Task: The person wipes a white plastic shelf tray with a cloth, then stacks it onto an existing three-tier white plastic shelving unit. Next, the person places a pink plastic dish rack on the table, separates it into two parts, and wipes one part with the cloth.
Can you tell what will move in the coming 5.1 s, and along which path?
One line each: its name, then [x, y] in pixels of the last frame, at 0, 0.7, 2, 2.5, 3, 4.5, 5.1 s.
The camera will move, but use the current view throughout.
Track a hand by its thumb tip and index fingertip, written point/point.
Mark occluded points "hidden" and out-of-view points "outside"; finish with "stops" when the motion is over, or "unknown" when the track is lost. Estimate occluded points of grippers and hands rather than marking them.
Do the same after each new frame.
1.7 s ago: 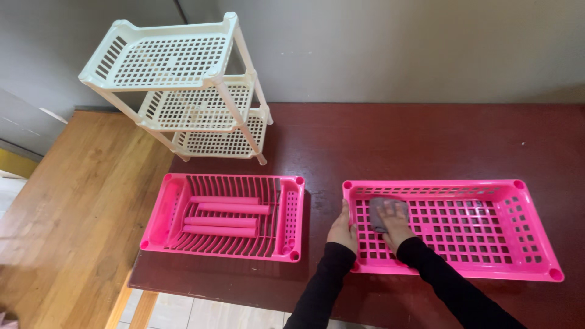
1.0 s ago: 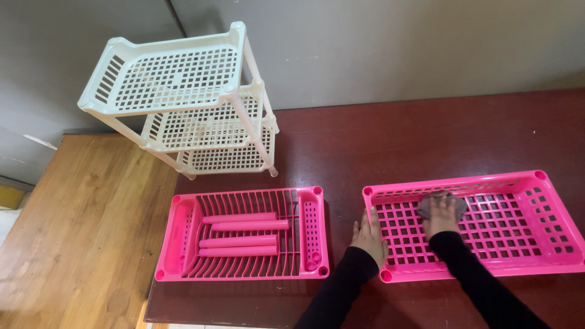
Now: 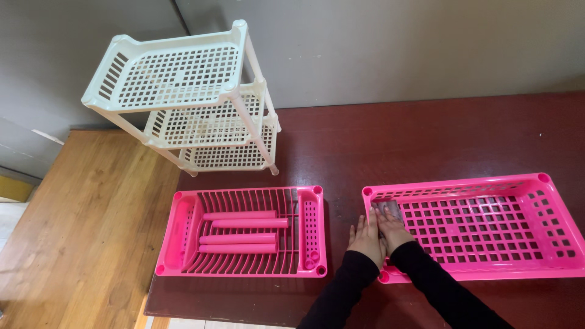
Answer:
gray cloth: [388, 215] [453, 211] [461, 227] [442, 242] [381, 198] [395, 207] [379, 205]
pink perforated plastic tray: [468, 228] [468, 229] [468, 228] [457, 227] [457, 226] [441, 227] [450, 227]
left hand: [381, 242]/[368, 210] [378, 241]/[365, 210] [368, 241]/[363, 204] [440, 259]/[452, 219] [392, 211]/[388, 190] [403, 222]/[403, 200] [384, 220]/[389, 200]
right hand: [384, 237]/[373, 212] [451, 229]/[439, 203] [481, 244]/[452, 230] [448, 255]/[435, 238] [533, 232]/[554, 202] [537, 234]/[551, 204] [547, 238]/[560, 204]

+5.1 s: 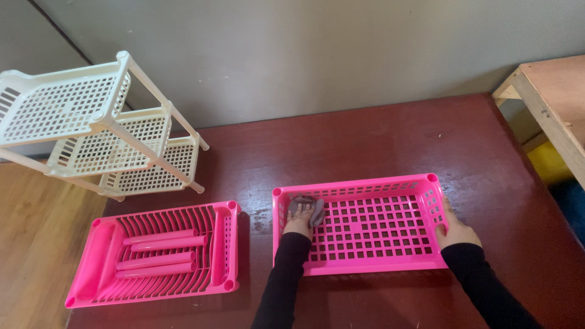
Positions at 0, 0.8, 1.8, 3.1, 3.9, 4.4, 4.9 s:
gray cloth: [306, 211] [357, 212] [413, 226] [416, 211] [407, 203] [395, 228] [405, 231]
left hand: [311, 225]/[315, 206] [362, 232]/[368, 213] [406, 230]/[413, 227] [417, 222]/[417, 216] [407, 215]/[413, 210] [379, 242]/[398, 237] [400, 249]/[410, 232]
right hand: [440, 226]/[448, 195] [435, 224]/[442, 193] [442, 230]/[448, 212] stops

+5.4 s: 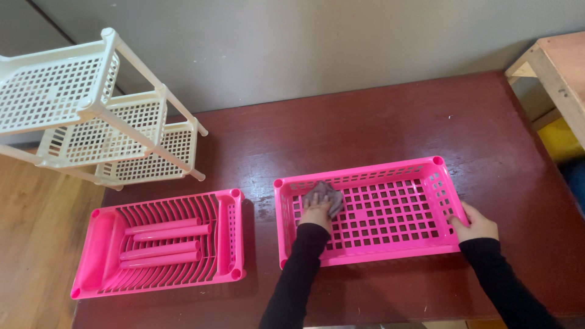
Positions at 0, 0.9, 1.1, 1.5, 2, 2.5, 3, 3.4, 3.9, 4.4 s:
gray cloth: [323, 199] [322, 221] [316, 199] [313, 207] [324, 214] [332, 223] [350, 219] [401, 193] [393, 189] [344, 192]
pink perforated plastic tray: [367, 212] [380, 211] [382, 202] [381, 206] [384, 204] [382, 208] [371, 211] [378, 210] stops
left hand: [327, 218]/[332, 203] [334, 232]/[330, 217] [320, 210]/[317, 194] [319, 224]/[318, 203] [326, 229]/[331, 214] [334, 235]/[337, 224] [314, 218]/[305, 197] [298, 219]/[282, 194] [295, 221]/[278, 196] [297, 226]/[282, 197]
right hand: [452, 217]/[458, 201] [460, 216]/[466, 204] [460, 216]/[464, 205] [458, 218]/[465, 205] [463, 218]/[471, 209] [455, 215]/[474, 196] [357, 228]/[355, 210] [395, 205]/[398, 196] [403, 207]/[398, 185] [337, 203]/[339, 184]

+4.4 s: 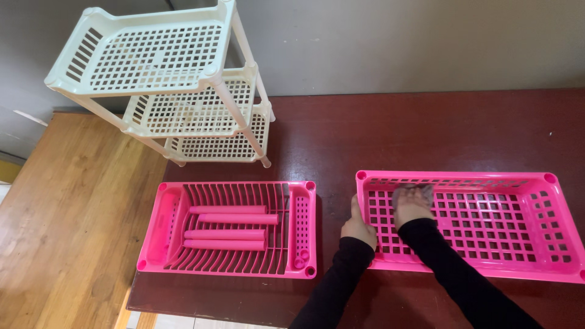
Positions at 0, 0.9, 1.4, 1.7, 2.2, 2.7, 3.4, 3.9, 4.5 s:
gray cloth: [412, 197] [520, 200] [392, 200] [390, 203] [497, 194] [381, 210] [394, 230] [392, 208] [495, 202]
left hand: [367, 227]/[353, 193] [368, 225]/[358, 199] [372, 225]/[362, 201] [370, 226]/[358, 198] [370, 226]/[354, 194] stops
right hand: [403, 207]/[407, 188] [510, 217]/[518, 202] [392, 212]/[387, 190] [397, 219]/[388, 198] [488, 207]/[494, 198] [382, 224]/[368, 208] [407, 247]/[386, 235] [396, 224]/[387, 206] [479, 219]/[488, 197]

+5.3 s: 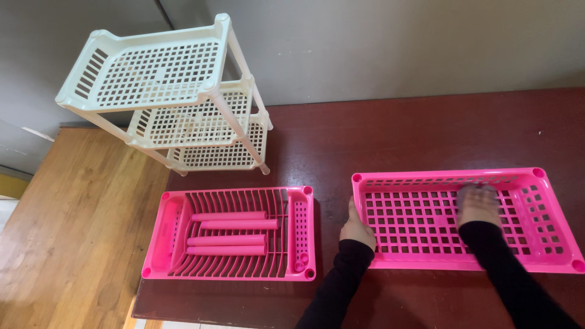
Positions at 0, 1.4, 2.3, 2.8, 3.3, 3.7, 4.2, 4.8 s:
gray cloth: [476, 196] [506, 206] [396, 205] [444, 196] [383, 203] [380, 202] [379, 199] [378, 206]
left hand: [364, 227]/[346, 197] [362, 226]/[349, 197] [363, 221]/[347, 195] [365, 220]/[356, 202] stops
right hand: [463, 210]/[475, 190] [502, 219]/[503, 198] [393, 221]/[386, 197] [435, 213]/[440, 189] [381, 227]/[370, 203] [380, 226]/[370, 204] [376, 223]/[369, 199] [379, 225]/[371, 207]

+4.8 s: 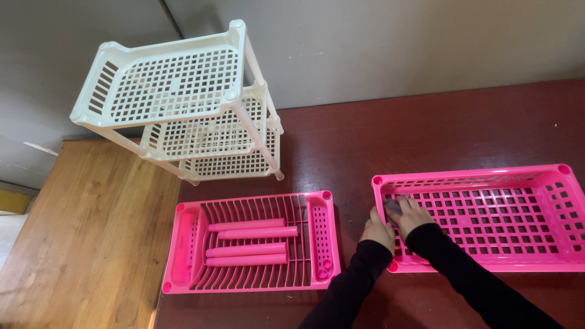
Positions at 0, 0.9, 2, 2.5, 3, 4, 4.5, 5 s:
gray cloth: [395, 207] [399, 225] [411, 196] [416, 199] [495, 195] [424, 217] [456, 203] [501, 199]
pink perforated plastic tray: [484, 219] [482, 218] [484, 219] [485, 222] [486, 223] [496, 223] stops
right hand: [398, 227]/[388, 209] [406, 231]/[395, 217] [413, 208]/[410, 194] [425, 210]/[415, 193] [503, 209]/[494, 190] [444, 238]/[419, 214] [461, 227]/[447, 196] [514, 223]/[496, 198]

